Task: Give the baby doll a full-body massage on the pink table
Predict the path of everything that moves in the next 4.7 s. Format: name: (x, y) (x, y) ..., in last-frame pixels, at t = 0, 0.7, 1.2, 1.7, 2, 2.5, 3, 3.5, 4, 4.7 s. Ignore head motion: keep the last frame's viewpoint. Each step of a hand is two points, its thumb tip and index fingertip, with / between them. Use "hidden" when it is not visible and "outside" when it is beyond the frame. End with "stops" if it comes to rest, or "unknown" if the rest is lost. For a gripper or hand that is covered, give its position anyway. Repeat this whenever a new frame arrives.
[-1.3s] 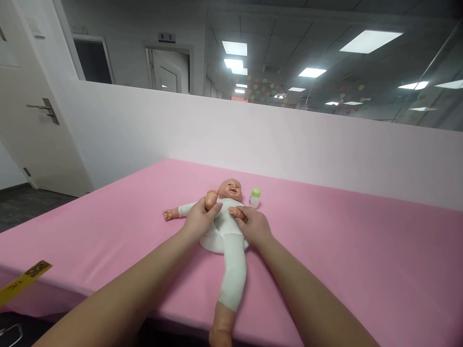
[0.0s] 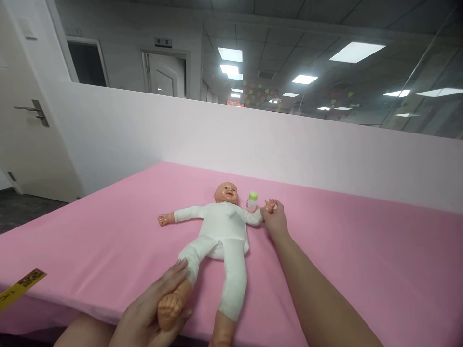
left hand: (187, 307)/(187, 267) (221, 221)/(216, 211) (205, 263)/(197, 232) (183, 315)/(179, 275) (183, 308)/(181, 268) (213, 231)/(206, 215) (200, 267)/(194, 234) (180, 305)/(178, 267) (181, 298)/(183, 261) (218, 229)/(213, 213)
right hand: (262, 209)/(275, 201) (235, 227)/(228, 213) (244, 217)/(241, 209) (262, 214)/(265, 212) (262, 211)/(271, 203) (238, 221)/(230, 210) (239, 219)/(237, 215) (264, 213)/(269, 208) (263, 211)/(269, 204) (237, 222)/(227, 215)

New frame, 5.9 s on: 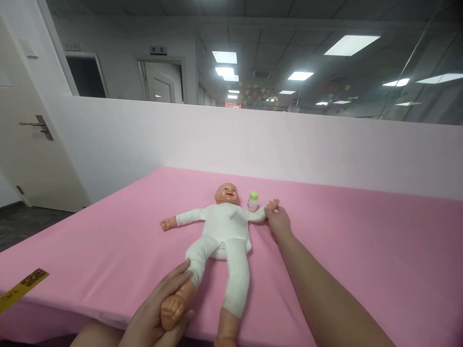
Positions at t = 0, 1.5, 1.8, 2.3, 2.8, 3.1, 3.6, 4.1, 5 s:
left hand: (187, 309)/(190, 272) (184, 321)/(186, 287) (183, 335)/(192, 294) (175, 244)/(177, 224) (187, 224)/(178, 211) (182, 221)/(176, 217) (189, 204)/(187, 206) (188, 206)/(186, 209) (224, 204)/(220, 197)

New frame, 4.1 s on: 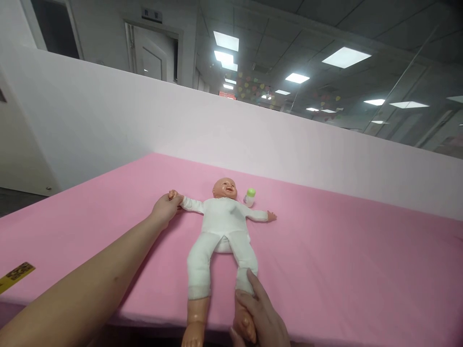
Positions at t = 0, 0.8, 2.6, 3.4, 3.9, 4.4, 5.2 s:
left hand: (184, 197)/(181, 201) (223, 199)/(219, 191) (203, 193)/(199, 185) (211, 196)/(210, 188) (197, 192)/(193, 191) (204, 193)/(199, 187) (215, 206)/(221, 197)
right hand: (243, 327)/(236, 296) (247, 295)/(246, 259) unknown

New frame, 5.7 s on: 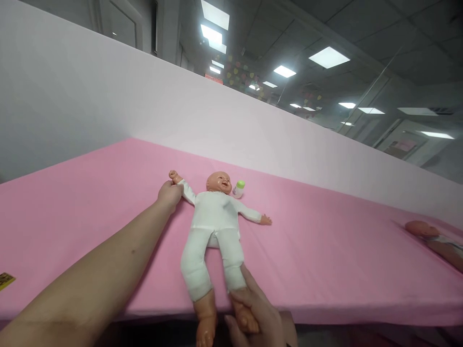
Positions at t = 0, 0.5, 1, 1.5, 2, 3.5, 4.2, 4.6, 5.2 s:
right hand: (234, 312)/(234, 291) (235, 301)/(234, 281) (230, 245)/(230, 232) (237, 283)/(232, 268) (230, 317)/(226, 295) (242, 285)/(240, 264) (242, 289)/(233, 261) (225, 248)/(229, 220) (223, 240)/(223, 210)

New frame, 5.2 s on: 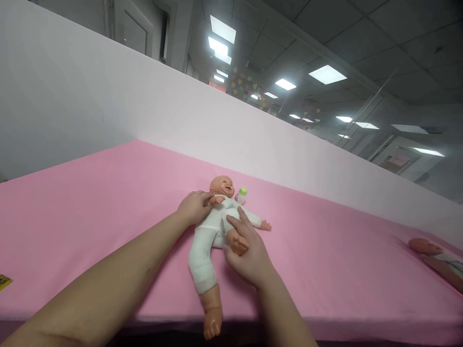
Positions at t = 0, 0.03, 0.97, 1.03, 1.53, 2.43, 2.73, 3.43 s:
left hand: (216, 204)/(215, 200) (216, 204)/(215, 199) (191, 186)/(188, 190) (195, 186)/(191, 190) (215, 205)/(218, 199) (192, 189)/(188, 193) (191, 189)/(187, 193) (214, 204)/(214, 198)
right hand: (229, 248)/(229, 218) (231, 251)/(230, 220) (240, 316)/(229, 283) (241, 312)/(231, 279) (234, 244)/(234, 226) (242, 315)/(231, 279) (237, 318)/(225, 285) (228, 243)/(229, 227)

